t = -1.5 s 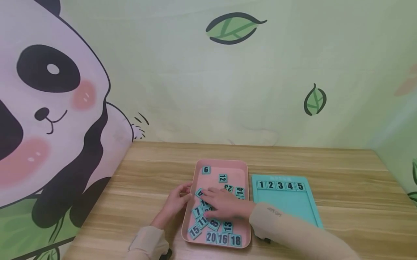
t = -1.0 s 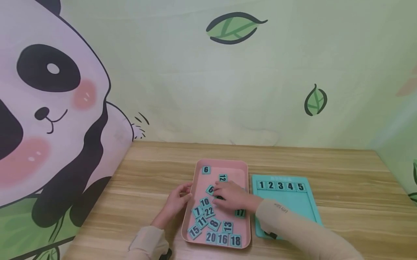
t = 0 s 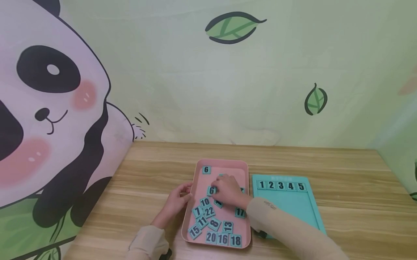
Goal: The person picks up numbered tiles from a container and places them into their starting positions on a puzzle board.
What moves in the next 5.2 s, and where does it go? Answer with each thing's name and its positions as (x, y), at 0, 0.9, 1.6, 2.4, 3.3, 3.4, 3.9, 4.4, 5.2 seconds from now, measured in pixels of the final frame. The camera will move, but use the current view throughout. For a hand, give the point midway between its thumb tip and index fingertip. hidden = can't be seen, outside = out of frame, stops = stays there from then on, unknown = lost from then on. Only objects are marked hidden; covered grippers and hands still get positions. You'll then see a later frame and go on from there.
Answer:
teal number 6 tile: (212, 191) (245, 187) (263, 192) stops
teal number 7 tile: (197, 212) (197, 212) (197, 212) (197, 212) (197, 212) (197, 212) (198, 210) (210, 208) (209, 206)
right hand: (208, 186) (239, 183) (256, 188) (256, 189) (209, 199) (204, 205) (200, 212) (206, 201) (205, 199)

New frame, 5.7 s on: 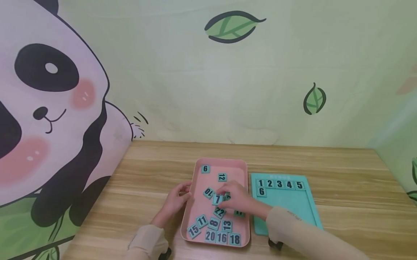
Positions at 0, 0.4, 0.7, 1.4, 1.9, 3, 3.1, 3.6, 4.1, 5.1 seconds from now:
teal number 7 tile: (218, 199) (241, 191) (256, 186) (271, 192) (271, 192) hidden hidden (271, 192) stops
right hand: (213, 194) (235, 186) (250, 182) (264, 186) (264, 187) (233, 182) (230, 181) (214, 181) (209, 207) (206, 216)

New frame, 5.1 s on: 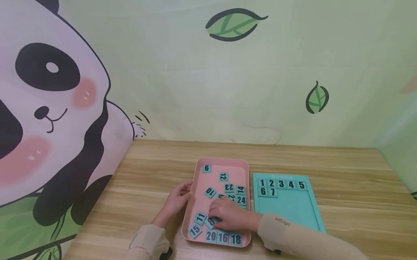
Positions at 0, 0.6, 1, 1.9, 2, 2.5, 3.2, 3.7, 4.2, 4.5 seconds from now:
teal number 8 tile: (211, 222) (231, 199) (254, 189) (284, 193) stops
right hand: (207, 215) (225, 196) (246, 186) (274, 188) (274, 189) (273, 188) (239, 177) (212, 175) (205, 174) (204, 175)

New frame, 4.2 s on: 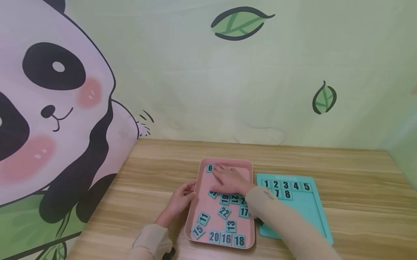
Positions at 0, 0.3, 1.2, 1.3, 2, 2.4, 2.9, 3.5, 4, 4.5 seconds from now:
teal number 9 tile: (210, 168) (210, 172) (207, 183) (207, 183) (222, 186) (222, 186) (228, 181) (265, 184) (295, 190) (300, 195)
right hand: (209, 174) (208, 176) (204, 182) (205, 182) (218, 184) (218, 182) (225, 177) (259, 179) (286, 184) (291, 190)

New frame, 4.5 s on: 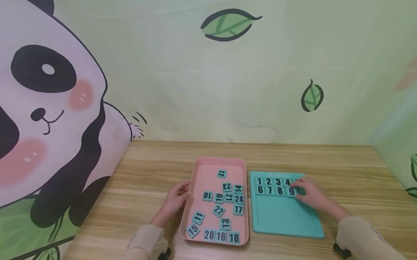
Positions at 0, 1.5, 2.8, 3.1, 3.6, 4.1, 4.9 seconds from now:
teal number 10 tile: (207, 196) (207, 196) (207, 197) (206, 197) (207, 197) (213, 195) (263, 187)
right hand: (283, 186) (249, 182) (205, 191) (204, 191) (204, 192) (209, 190) (256, 182)

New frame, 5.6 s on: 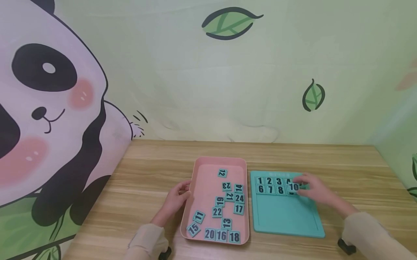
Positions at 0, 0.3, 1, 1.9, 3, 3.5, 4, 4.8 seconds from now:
teal number 10 tile: (294, 187) (301, 189) (301, 192) hidden (301, 191) stops
right hand: (285, 182) (291, 184) (292, 187) (269, 177) (206, 207) (200, 210) (197, 210) (200, 208)

